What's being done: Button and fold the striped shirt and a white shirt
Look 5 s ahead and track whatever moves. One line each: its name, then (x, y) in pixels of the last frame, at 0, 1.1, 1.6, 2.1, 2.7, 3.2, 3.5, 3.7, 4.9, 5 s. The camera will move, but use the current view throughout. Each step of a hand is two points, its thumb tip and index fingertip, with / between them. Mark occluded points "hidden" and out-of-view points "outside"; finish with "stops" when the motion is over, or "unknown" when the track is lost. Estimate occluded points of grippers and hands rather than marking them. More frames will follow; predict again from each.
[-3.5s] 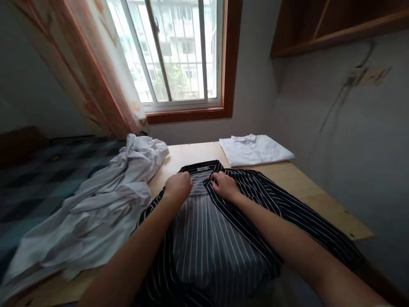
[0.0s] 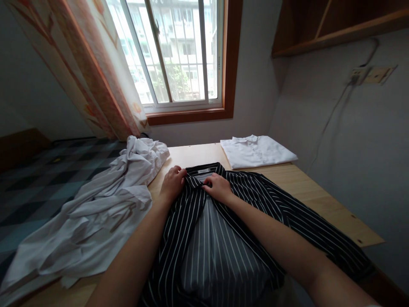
left hand: (183, 178)/(187, 176) (181, 176)/(188, 175) (199, 184)/(199, 182) (197, 180)/(201, 177) (199, 184)/(201, 182) (201, 184)/(201, 184) (203, 183)/(203, 185) stops
right hand: (203, 186)/(205, 185) (205, 183)/(208, 185) (216, 175)/(211, 175) (211, 182)/(208, 181) (209, 176)/(207, 177) (210, 181)/(208, 176) (212, 181)/(209, 179) stops

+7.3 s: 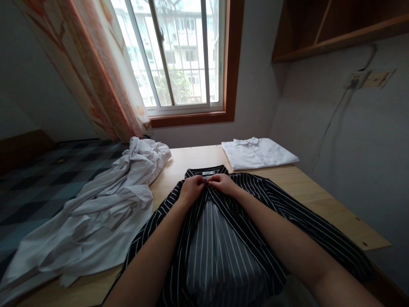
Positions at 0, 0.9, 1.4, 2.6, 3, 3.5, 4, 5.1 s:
left hand: (203, 183)/(206, 184) (207, 182)/(204, 183) (206, 184)/(204, 180) (205, 185)/(205, 181) (200, 179)/(204, 179) (201, 189)/(202, 187) (202, 177)/(202, 181) (198, 179)/(193, 171)
right hand: (209, 184)/(205, 183) (209, 184)/(205, 184) (209, 181)/(207, 183) (207, 180)/(208, 184) (209, 177)/(208, 180) (213, 187)/(207, 188) (213, 187)/(206, 188) (210, 180)/(216, 170)

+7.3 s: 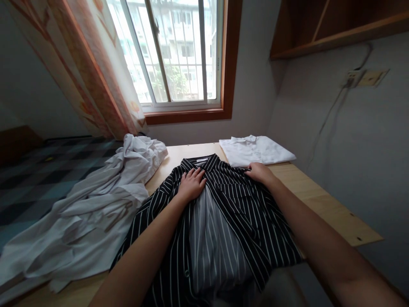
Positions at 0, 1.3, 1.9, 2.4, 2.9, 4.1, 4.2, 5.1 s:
black shirt with white stripes: (213, 217) (218, 210) (219, 210) (218, 212) (215, 212) stops
right hand: (246, 172)/(249, 172) (247, 145)/(246, 145) (213, 175)/(209, 169) (211, 178)/(205, 173) (210, 178)/(205, 173) (208, 181)/(201, 175) (208, 181)/(201, 176) (212, 176)/(211, 172)

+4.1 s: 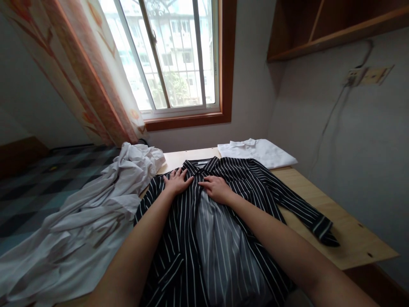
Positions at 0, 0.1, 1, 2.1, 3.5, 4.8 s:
left hand: (193, 176)/(186, 169) (192, 176)/(185, 170) (201, 183)/(202, 184) (205, 186)/(203, 186) (203, 182)/(203, 185) (203, 181)/(203, 184)
right hand: (205, 188)/(199, 183) (205, 188)/(198, 183) (209, 183)/(209, 179) (208, 178)/(207, 180) (206, 184)/(206, 182) (206, 184)/(205, 184)

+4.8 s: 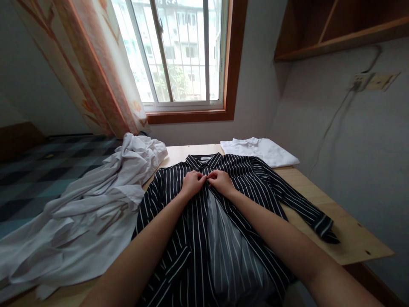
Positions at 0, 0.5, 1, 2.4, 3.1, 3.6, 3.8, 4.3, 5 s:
left hand: (205, 176)/(205, 179) (204, 176)/(204, 180) (204, 176)/(204, 179) (207, 179)/(206, 179) (204, 179)/(206, 179) (202, 180)/(205, 180) (204, 179)/(205, 180) (204, 174)/(203, 175) (207, 179)/(208, 171)
right hand: (208, 179)/(207, 179) (206, 180)/(208, 180) (206, 178)/(207, 182) (209, 176)/(207, 179) (210, 178)/(208, 179) (209, 180)/(207, 180) (209, 180)/(208, 180) (217, 175)/(210, 175) (209, 178)/(210, 169)

